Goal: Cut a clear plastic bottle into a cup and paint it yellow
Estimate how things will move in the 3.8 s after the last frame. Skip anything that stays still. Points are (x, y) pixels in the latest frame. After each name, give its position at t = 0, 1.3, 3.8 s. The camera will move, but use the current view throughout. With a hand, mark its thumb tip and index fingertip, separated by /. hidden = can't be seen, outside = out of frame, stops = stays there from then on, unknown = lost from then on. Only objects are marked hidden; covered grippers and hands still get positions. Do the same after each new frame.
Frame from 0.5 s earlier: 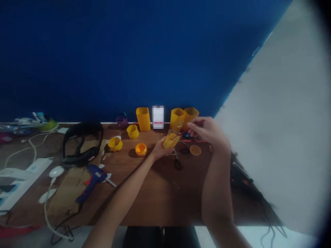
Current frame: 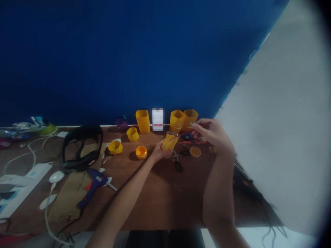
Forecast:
red-handled paintbrush: (187, 133) (189, 129) (198, 127)
right hand: (192, 124)/(194, 130) (199, 120)/(201, 123) (211, 115)/(206, 117)

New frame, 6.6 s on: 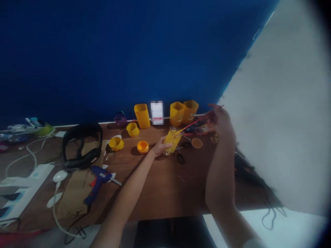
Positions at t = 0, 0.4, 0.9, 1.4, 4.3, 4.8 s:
red-handled paintbrush: (198, 120) (197, 120) (197, 120) (197, 117) (176, 126) (174, 123)

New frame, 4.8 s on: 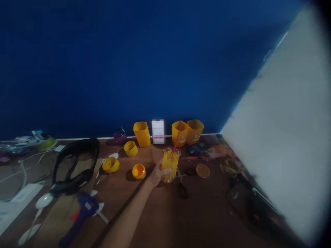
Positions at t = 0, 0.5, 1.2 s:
clear plastic bottle cup with yellow paint: (170, 165) (168, 166) (171, 172)
red-handled paintbrush: (175, 145) (174, 147) (180, 162)
left hand: (170, 171)/(173, 159) (171, 172)/(171, 159) (177, 182)/(172, 166)

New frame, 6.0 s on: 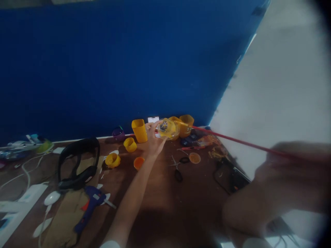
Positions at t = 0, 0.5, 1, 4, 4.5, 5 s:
clear plastic bottle cup with yellow paint: (167, 129) (163, 129) (164, 120) (167, 141) (174, 147) (169, 153)
red-handled paintbrush: hidden hidden (228, 157) hidden hidden (203, 162)
left hand: (170, 132)/(161, 122) (166, 135)/(156, 123) (168, 132)/(156, 118) (155, 138)/(161, 136) (162, 136)/(172, 132) (162, 142)/(170, 140)

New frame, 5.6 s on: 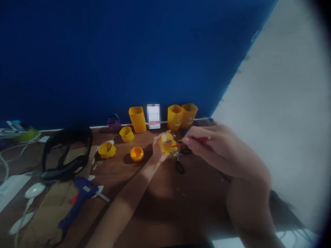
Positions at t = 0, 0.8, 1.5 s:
red-handled paintbrush: (187, 141) (194, 138) (195, 144)
right hand: (186, 139)/(192, 149) (193, 127)/(209, 140) (190, 140)/(207, 150)

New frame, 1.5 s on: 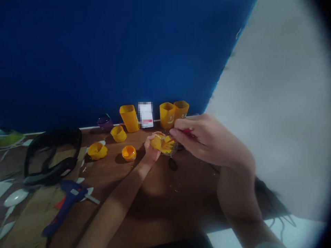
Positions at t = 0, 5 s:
clear plastic bottle cup with yellow paint: (163, 144) (167, 137)

